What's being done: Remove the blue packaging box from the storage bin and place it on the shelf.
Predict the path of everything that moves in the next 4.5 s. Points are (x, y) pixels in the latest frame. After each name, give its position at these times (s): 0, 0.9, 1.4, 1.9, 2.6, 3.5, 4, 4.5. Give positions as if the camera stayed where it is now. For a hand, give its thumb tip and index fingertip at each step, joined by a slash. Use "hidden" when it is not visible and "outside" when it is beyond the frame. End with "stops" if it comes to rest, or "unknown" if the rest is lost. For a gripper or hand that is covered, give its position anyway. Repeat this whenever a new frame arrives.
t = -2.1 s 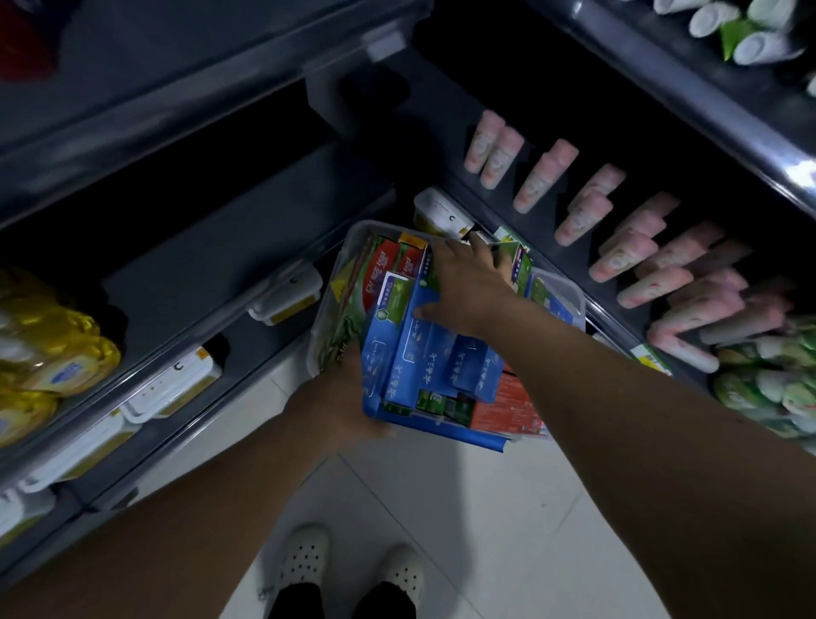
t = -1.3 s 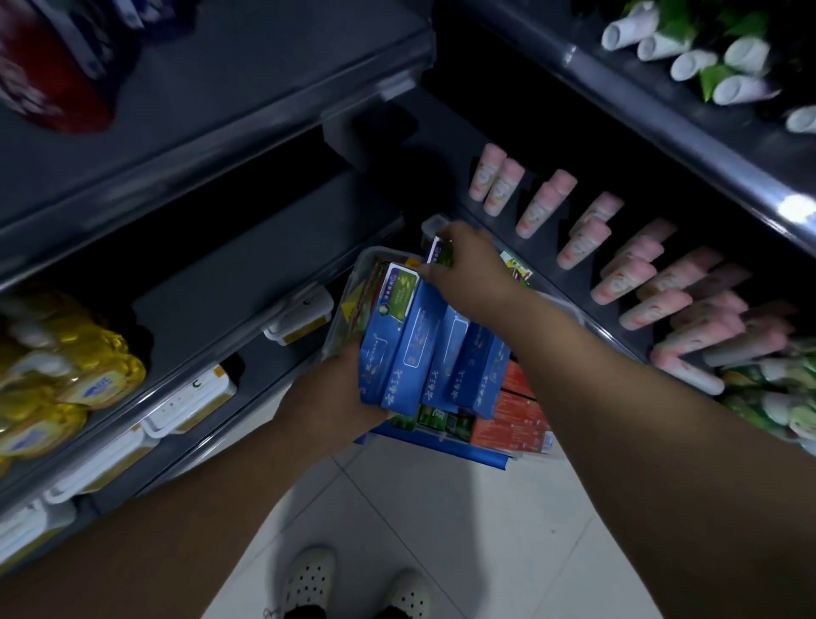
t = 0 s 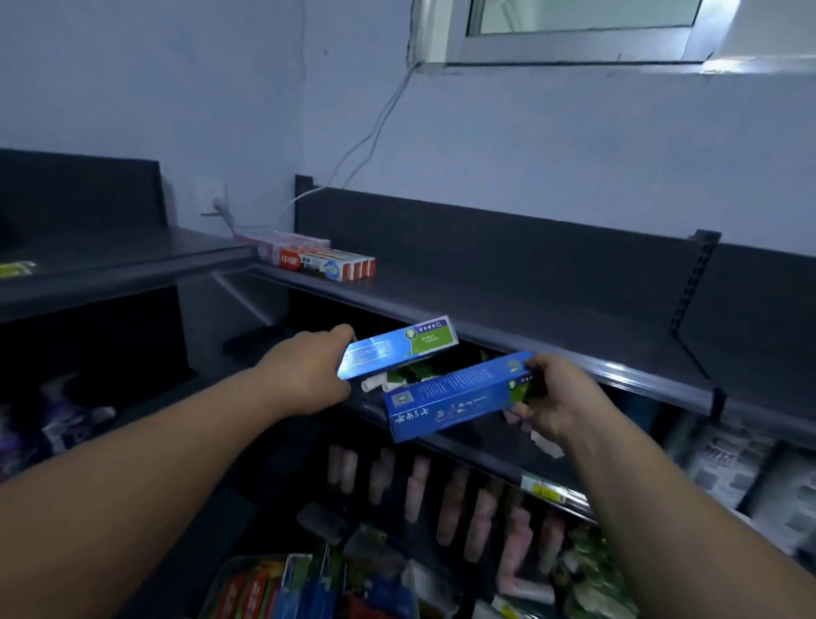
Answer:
blue toothpaste box: (398, 347) (398, 264) (405, 279) (402, 287) (404, 293) (393, 292) stops
blue toothpaste box: (459, 397) (476, 297) (481, 287) (468, 290) (427, 277) (402, 274) stops
left hand: (341, 384)/(347, 355) (368, 270)/(373, 252) (373, 278)/(386, 267) (385, 285)/(387, 276) (377, 278)/(391, 268) (374, 231)/(370, 262) (373, 230)/(371, 263) (374, 248)/(366, 248)
right hand: (519, 367)/(513, 362) (517, 287)/(515, 286) (511, 286)/(516, 285) (492, 291)/(492, 287) (457, 283)/(453, 284) (439, 276)/(440, 287) (434, 274)/(436, 287) (435, 276)/(444, 275)

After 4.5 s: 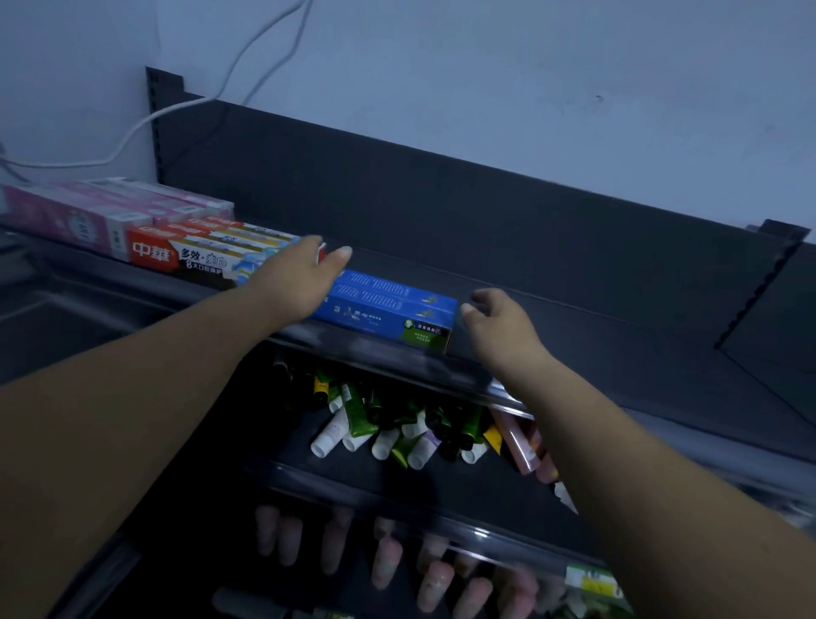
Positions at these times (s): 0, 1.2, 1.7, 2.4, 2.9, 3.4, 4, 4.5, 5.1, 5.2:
blue toothpaste box: (393, 295) hidden hidden hidden hidden hidden (416, 305) stops
blue toothpaste box: hidden hidden outside outside outside outside outside outside (650, 299) (615, 265)
blue toothpaste box: hidden hidden outside outside outside outside outside (550, 474) (573, 288) (549, 266)
left hand: (348, 246)/(321, 239) outside outside outside outside outside outside (578, 551)/(547, 516) (575, 292)/(545, 270) (551, 263)/(520, 243)
right hand: (465, 303)/(470, 293) outside outside outside outside outside outside (619, 439)/(555, 401) (618, 239)/(581, 231) (596, 222)/(572, 207)

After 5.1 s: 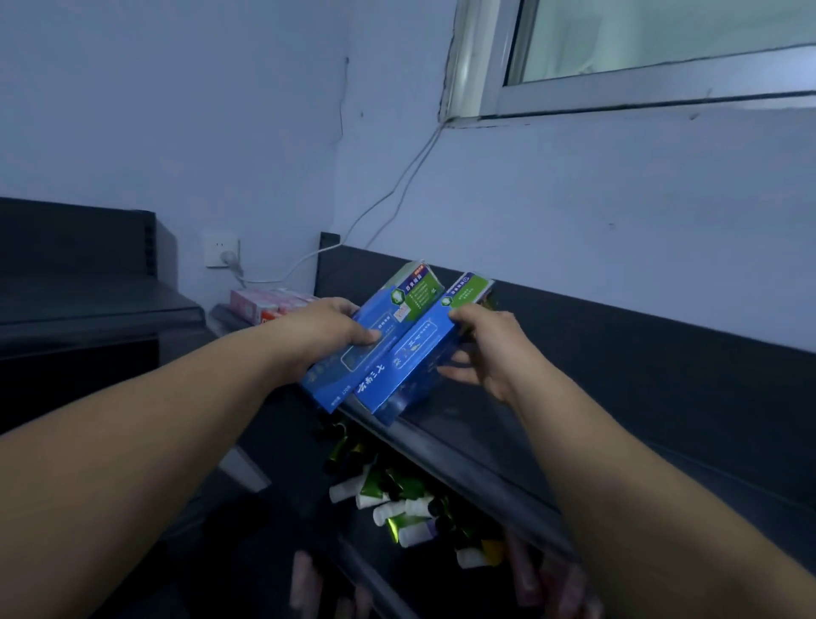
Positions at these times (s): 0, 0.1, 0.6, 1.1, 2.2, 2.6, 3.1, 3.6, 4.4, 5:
blue toothpaste box: (370, 334) (405, 313) (448, 289) (439, 304) (492, 311) (474, 335) (464, 325) stops
blue toothpaste box: (421, 348) (433, 339) (464, 333) (428, 361) (426, 361) (426, 361) (416, 357) (422, 351) (416, 353) (413, 356)
left hand: (381, 340)/(378, 328) (388, 326)/(381, 315) (392, 308)/(386, 292) (384, 332)/(385, 309) (421, 331)/(434, 306) (411, 368)/(398, 351) (414, 373)/(410, 363) (412, 374)/(410, 363) (397, 370)/(401, 365) (377, 363)/(392, 358)
right hand: (445, 317)/(453, 315) (462, 309)/(482, 303) (487, 322)/(506, 329) (446, 347)/(455, 362) (456, 344)/(459, 328) (456, 356)/(469, 358) (426, 368)/(428, 359) (450, 340)/(447, 350) (442, 341)/(435, 359) (430, 363)/(439, 367)

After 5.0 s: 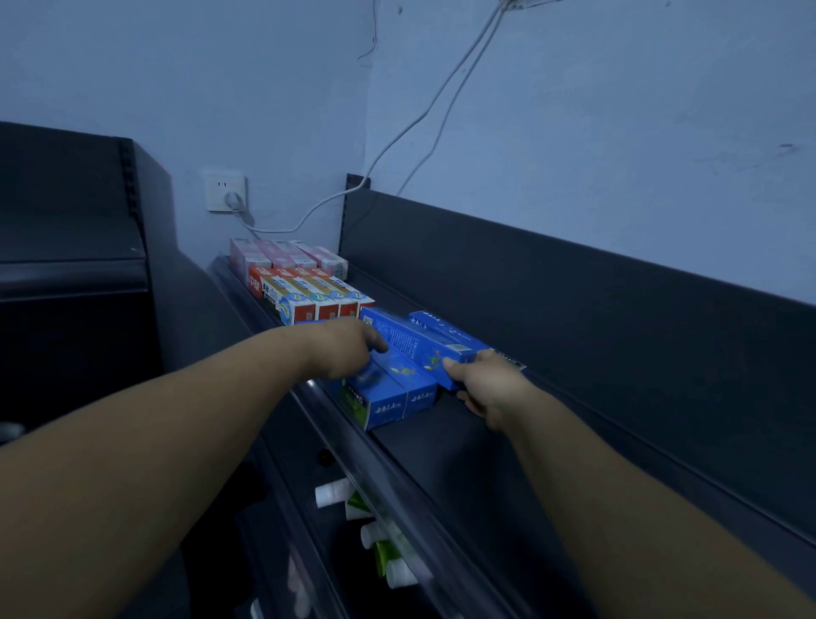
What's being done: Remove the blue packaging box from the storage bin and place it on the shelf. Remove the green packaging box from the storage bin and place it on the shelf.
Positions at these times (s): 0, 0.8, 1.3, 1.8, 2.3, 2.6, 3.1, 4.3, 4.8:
blue toothpaste box: (459, 338) (459, 338) (461, 347) (478, 341) (465, 340) (455, 340) (460, 352) (432, 352) (432, 352)
left hand: (354, 354)/(384, 345) (346, 351)/(376, 344) (373, 345)/(390, 335) (402, 351)/(415, 340) (406, 358)/(416, 343) (408, 361)/(415, 346) (407, 362)/(414, 349) (100, 453)/(116, 364) outside
right hand: (443, 357)/(460, 360) (459, 374)/(456, 382) (491, 378)/(512, 334) (495, 332)/(494, 349) (498, 337)/(487, 354) (489, 329)/(465, 365) (504, 336)/(508, 373) (163, 434)/(194, 375) outside/(73, 603)

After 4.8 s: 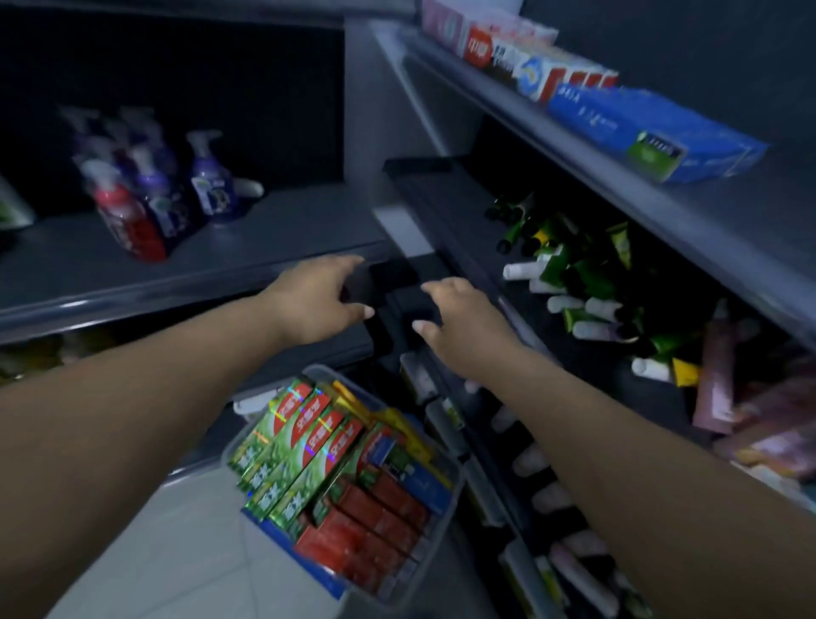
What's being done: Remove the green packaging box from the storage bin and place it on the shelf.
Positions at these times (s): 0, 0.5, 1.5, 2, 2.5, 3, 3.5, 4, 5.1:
green and red toothpaste box: (269, 425) (269, 425) (275, 429) (275, 430) (266, 387) (268, 301) (374, 99) outside (797, 233)
green and red toothpaste box: (284, 440) (284, 440) (282, 436) (281, 438) (276, 406) (301, 322) (456, 59) outside outside
left hand: (373, 308)/(363, 254) (348, 426)/(343, 385) (293, 420)/(286, 402) (289, 419)/(290, 394) (284, 393)/(275, 361) (322, 299)/(317, 267) (421, 19)/(408, 29) (724, 97)/(681, 119) (775, 244)/outside
right hand: (416, 315)/(424, 279) (387, 446)/(390, 410) (299, 401)/(310, 379) (293, 407)/(296, 384) (291, 364)/(290, 333) (320, 233)/(335, 178) (489, 157)/(453, 174) outside outside

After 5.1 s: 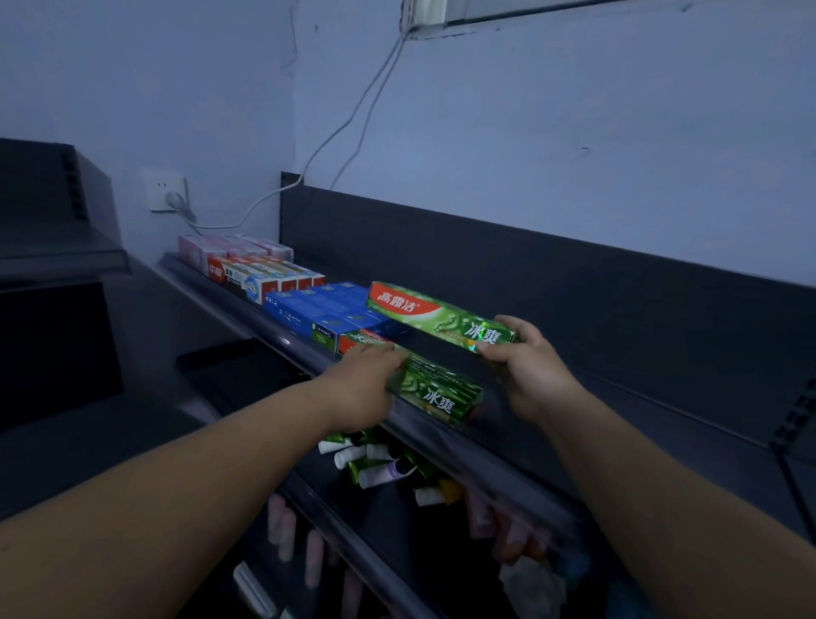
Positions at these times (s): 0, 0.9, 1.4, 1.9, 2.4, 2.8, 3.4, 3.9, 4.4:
green and red toothpaste box: (441, 318) (428, 360) (449, 357) (449, 357) hidden hidden hidden hidden hidden
left hand: (386, 393)/(404, 343) (396, 391)/(416, 350) (288, 397)/(272, 331) (19, 601)/(23, 504) outside outside outside outside outside
right hand: (471, 346)/(486, 319) (463, 325)/(463, 338) (311, 374)/(320, 318) (94, 606)/(132, 519) outside outside outside outside outside

